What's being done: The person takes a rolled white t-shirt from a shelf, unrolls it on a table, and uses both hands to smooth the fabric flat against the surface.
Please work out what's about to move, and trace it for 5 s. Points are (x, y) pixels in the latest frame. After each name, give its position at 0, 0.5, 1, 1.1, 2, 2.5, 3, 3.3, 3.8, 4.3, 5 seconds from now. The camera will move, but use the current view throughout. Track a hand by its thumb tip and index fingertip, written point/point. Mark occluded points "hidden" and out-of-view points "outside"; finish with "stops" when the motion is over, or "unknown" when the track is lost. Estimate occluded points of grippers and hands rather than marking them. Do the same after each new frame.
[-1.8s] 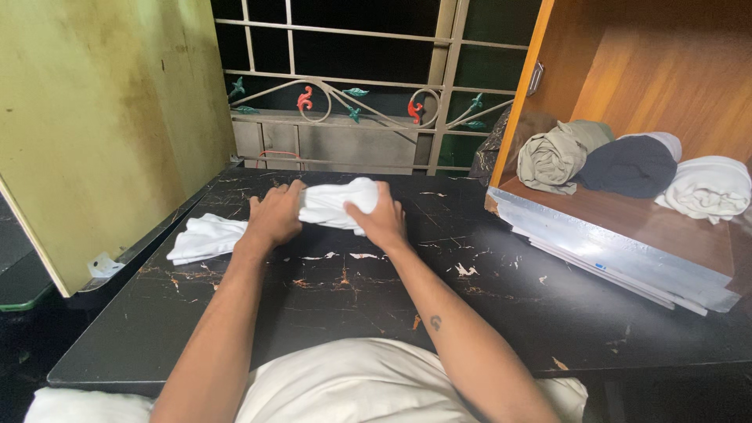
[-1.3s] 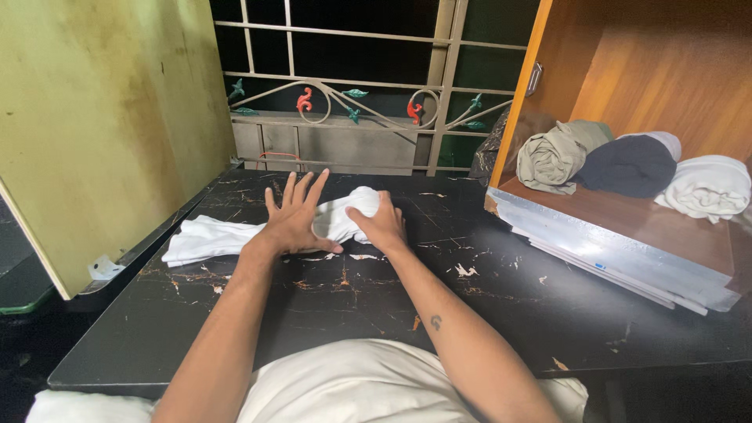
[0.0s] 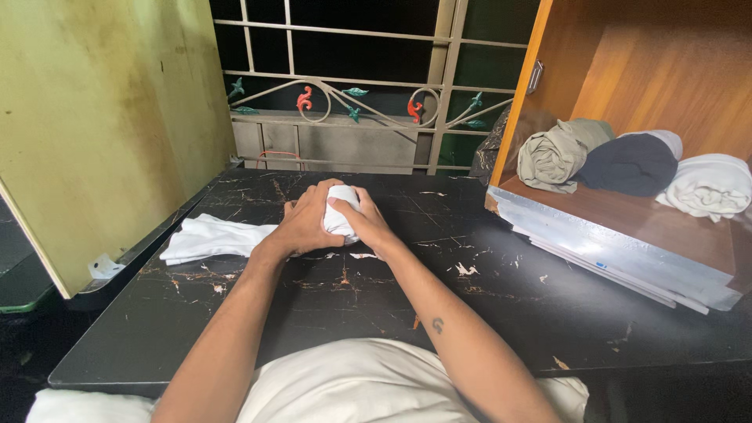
white t-shirt: (335, 217) (335, 205) (320, 202) (319, 205) (335, 210) (338, 207) (338, 216) stops
left hand: (344, 246)/(340, 184) (327, 240)/(326, 183) (289, 218)/(294, 185) (289, 226)/(294, 196) (343, 241)/(338, 183) (345, 233)/(332, 177) (346, 242)/(336, 176) (354, 253)/(323, 162) (343, 249)/(334, 177) (317, 240)/(321, 188) (341, 241)/(338, 182)
right hand: (333, 200)/(345, 189) (356, 183)/(352, 188) (346, 204)/(373, 183) (345, 205)/(374, 182) (334, 207)/(346, 197) (371, 174)/(356, 185) (342, 195)/(340, 198) (350, 188)/(342, 190) (347, 190)/(346, 192) (341, 205)/(365, 185) (336, 189)/(359, 167)

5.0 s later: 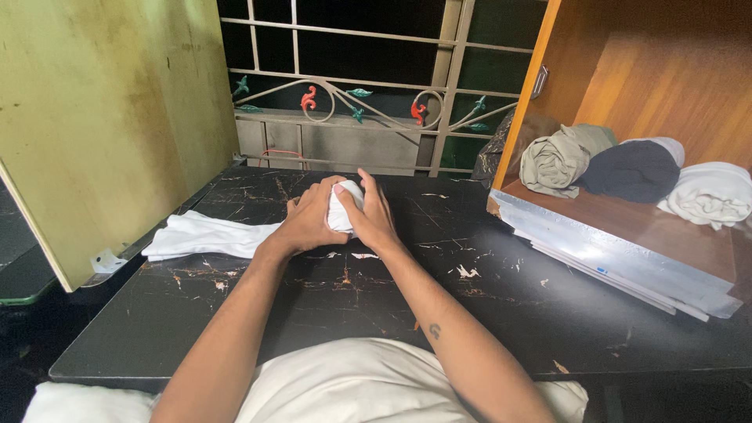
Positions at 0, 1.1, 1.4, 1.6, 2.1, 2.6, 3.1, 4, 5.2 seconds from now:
white t-shirt: (337, 213) (331, 205) (326, 212) (336, 213) (339, 214) (339, 205) (320, 202) (338, 215) (329, 201)
left hand: (345, 241)/(342, 182) (310, 224)/(315, 203) (309, 235)/(311, 198) (340, 254)/(335, 185) (350, 243)/(346, 184) (349, 242)/(329, 181) (287, 218)/(292, 201) (346, 246)/(342, 184) (304, 222)/(312, 179)
right hand: (340, 190)/(363, 168) (358, 187)/(365, 195) (353, 200)/(377, 192) (353, 202)/(374, 198) (348, 196)/(346, 204) (370, 181)/(348, 194) (361, 187)/(369, 194) (340, 197)/(351, 198) (356, 191)/(383, 177)

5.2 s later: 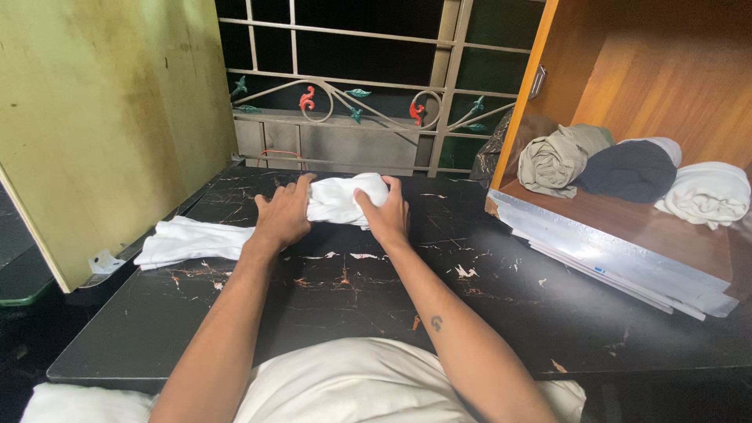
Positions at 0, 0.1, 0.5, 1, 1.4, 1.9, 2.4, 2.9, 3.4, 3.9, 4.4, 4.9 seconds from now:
white t-shirt: (328, 201) (328, 202) (336, 210) (336, 209) (335, 214) (337, 207) (330, 222) (343, 219) (337, 209) (338, 205) (325, 211) (345, 208)
left hand: (303, 222)/(311, 180) (301, 221)/(310, 181) (347, 250)/(334, 174) (346, 239)/(344, 179) (343, 241)/(345, 186) (335, 244)/(329, 180) (329, 253)/(306, 220) (351, 257)/(340, 186) (343, 235)/(339, 179) (327, 239)/(323, 198) (304, 233)/(296, 204) (359, 245)/(341, 175)
right hand: (355, 191)/(382, 177) (356, 194)/(384, 180) (354, 199)/(380, 184) (336, 198)/(357, 181) (337, 192)/(368, 165) (363, 183)/(363, 185) (360, 197)/(387, 184) (344, 211)/(363, 189) (351, 188)/(350, 192) (375, 177)/(357, 185) (355, 196)/(384, 182) (337, 204)/(361, 187)

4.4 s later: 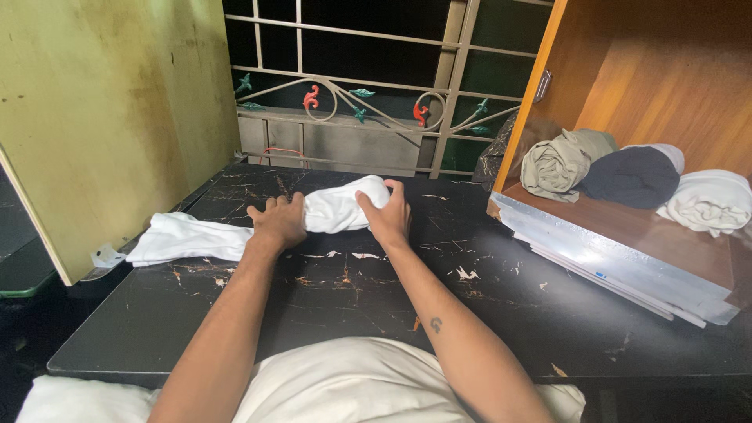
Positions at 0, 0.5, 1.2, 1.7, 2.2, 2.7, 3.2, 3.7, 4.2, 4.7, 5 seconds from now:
white t-shirt: (327, 210) (347, 208) (340, 210) (343, 205) (339, 207) (340, 209) (339, 209) (341, 209) (332, 206) (340, 211) (338, 210)
left hand: (305, 232)/(298, 203) (360, 245)/(344, 175) (348, 235)/(342, 178) (335, 236)/(335, 185) (331, 244)/(330, 182) (340, 237)/(341, 174) (338, 228)/(340, 175) (343, 243)/(335, 172) (304, 223)/(310, 186) (345, 243)/(342, 177) (343, 233)/(340, 174)
right hand: (358, 196)/(386, 183) (340, 203)/(363, 187) (344, 194)/(353, 194) (366, 179)/(361, 191) (353, 194)/(380, 180) (340, 194)/(358, 184) (342, 190)/(357, 188) (357, 183)/(352, 195) (350, 193)/(378, 179) (333, 200)/(355, 183) (341, 195)/(353, 187)

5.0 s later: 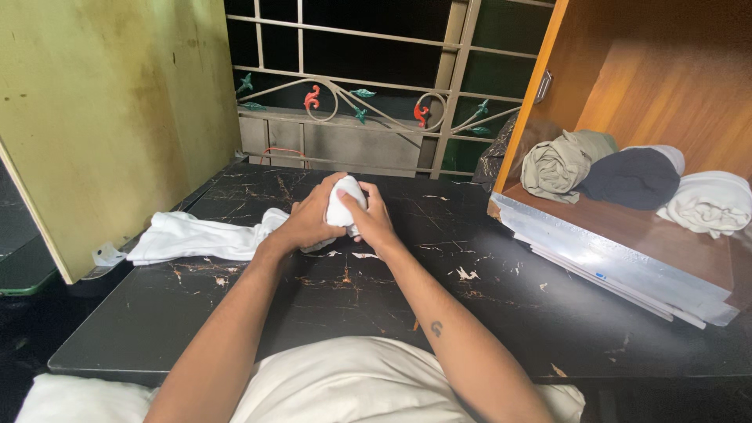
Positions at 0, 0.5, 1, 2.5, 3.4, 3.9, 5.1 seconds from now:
left hand: (344, 234)/(341, 175) (348, 242)/(345, 179) (336, 238)/(337, 183) (335, 237)/(341, 180) (339, 224)/(344, 179) (346, 223)/(341, 186) (337, 187)/(335, 176)
right hand: (342, 196)/(354, 188) (347, 192)/(346, 200) (352, 190)/(359, 197) (358, 186)/(358, 196) (359, 187)/(364, 193) (363, 185)/(373, 185) (362, 184)/(372, 174)

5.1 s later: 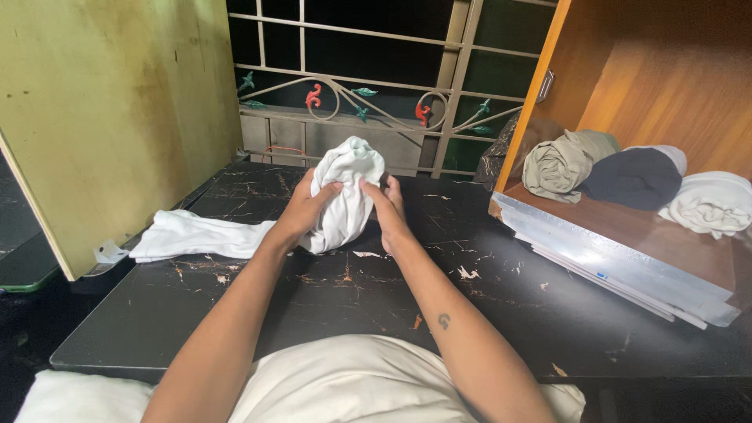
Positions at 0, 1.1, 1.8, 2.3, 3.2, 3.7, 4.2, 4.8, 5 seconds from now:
white t-shirt: (335, 215) (350, 221) (323, 243) (321, 240) (326, 226) (326, 226) (325, 227) (330, 199) (327, 165)
left hand: (339, 186)/(337, 174) (338, 253)/(346, 209) (356, 218)/(350, 186) (330, 207)/(337, 188) (300, 179)/(303, 177) (313, 181)/(315, 176) (292, 178)/(282, 179) (281, 126)/(289, 122) (276, 61)/(283, 59)
right hand: (364, 183)/(374, 173) (418, 183)/(419, 183) (344, 220)/(366, 167) (332, 223)/(349, 180) (398, 186)/(391, 181) (374, 184)/(379, 183) (400, 178)/(404, 181) (413, 141)/(416, 137) (422, 93)/(425, 88)

